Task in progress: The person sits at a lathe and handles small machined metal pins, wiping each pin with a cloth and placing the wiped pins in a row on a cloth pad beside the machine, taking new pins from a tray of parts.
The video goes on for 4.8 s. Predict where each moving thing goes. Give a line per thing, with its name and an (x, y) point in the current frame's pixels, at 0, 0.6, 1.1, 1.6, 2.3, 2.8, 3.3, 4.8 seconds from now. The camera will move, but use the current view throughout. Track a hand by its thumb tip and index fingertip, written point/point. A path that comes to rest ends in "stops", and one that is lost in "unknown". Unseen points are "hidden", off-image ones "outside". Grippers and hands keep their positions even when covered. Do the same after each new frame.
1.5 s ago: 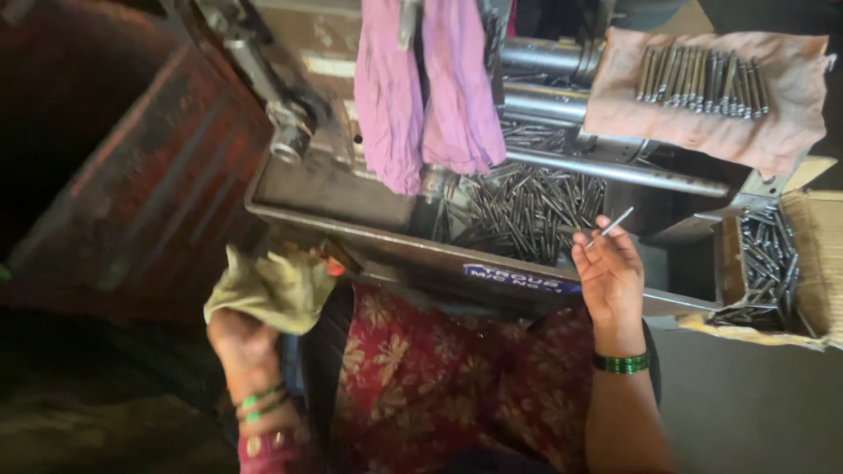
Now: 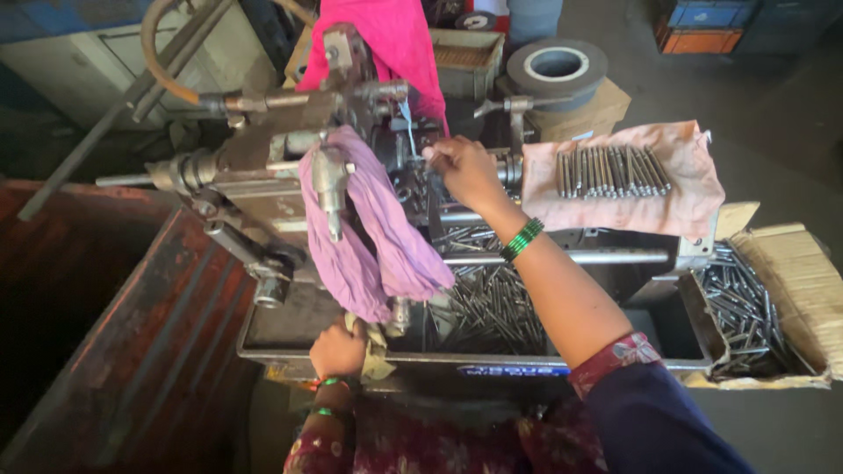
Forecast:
yellowish wiping rag: (369, 345) (371, 345) (370, 344) (372, 345) (368, 346) (416, 355) (763, 438) outside
machined metal pin: hidden hidden (441, 153) (424, 156) hidden hidden hidden hidden
left hand: (358, 320)/(344, 326) (358, 320)/(345, 314) (357, 319)/(344, 310) (356, 321)/(344, 311) (354, 326)/(338, 311) (394, 360)/(388, 339) (744, 424)/(759, 404) (733, 456)/(736, 441)
right hand: (426, 155)/(432, 159) (430, 152)/(437, 160) (466, 139)/(457, 140) (439, 154)/(430, 155) (482, 166)/(462, 153) (759, 361)/(760, 332) (768, 467)/(799, 423) outside/(774, 437)

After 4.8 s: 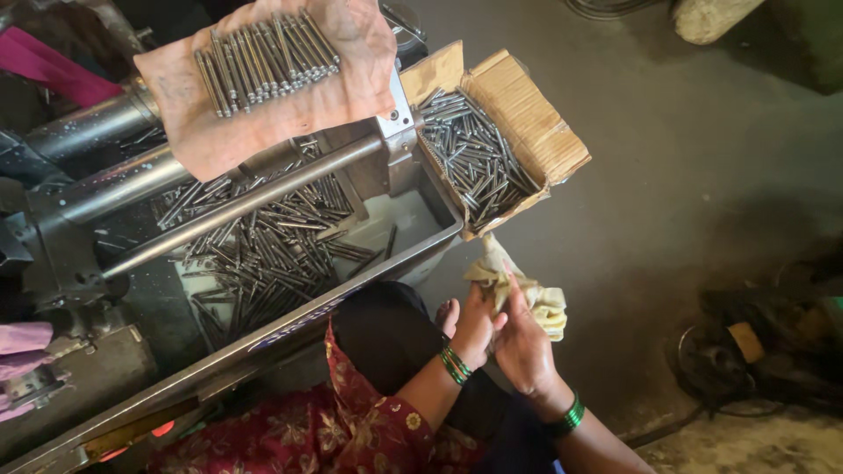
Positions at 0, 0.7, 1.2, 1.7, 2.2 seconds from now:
yellowish wiping rag: (519, 295) (486, 303) (485, 305) (488, 303) (481, 290)
left hand: (491, 287)/(495, 271) (462, 280)/(486, 275) (456, 281)/(481, 275) (456, 279)/(483, 271) (461, 275)/(475, 262)
right hand: (518, 295)/(502, 265) (506, 241)/(500, 224) (471, 207)/(461, 191) (470, 210)/(472, 200) (503, 317)/(487, 300)

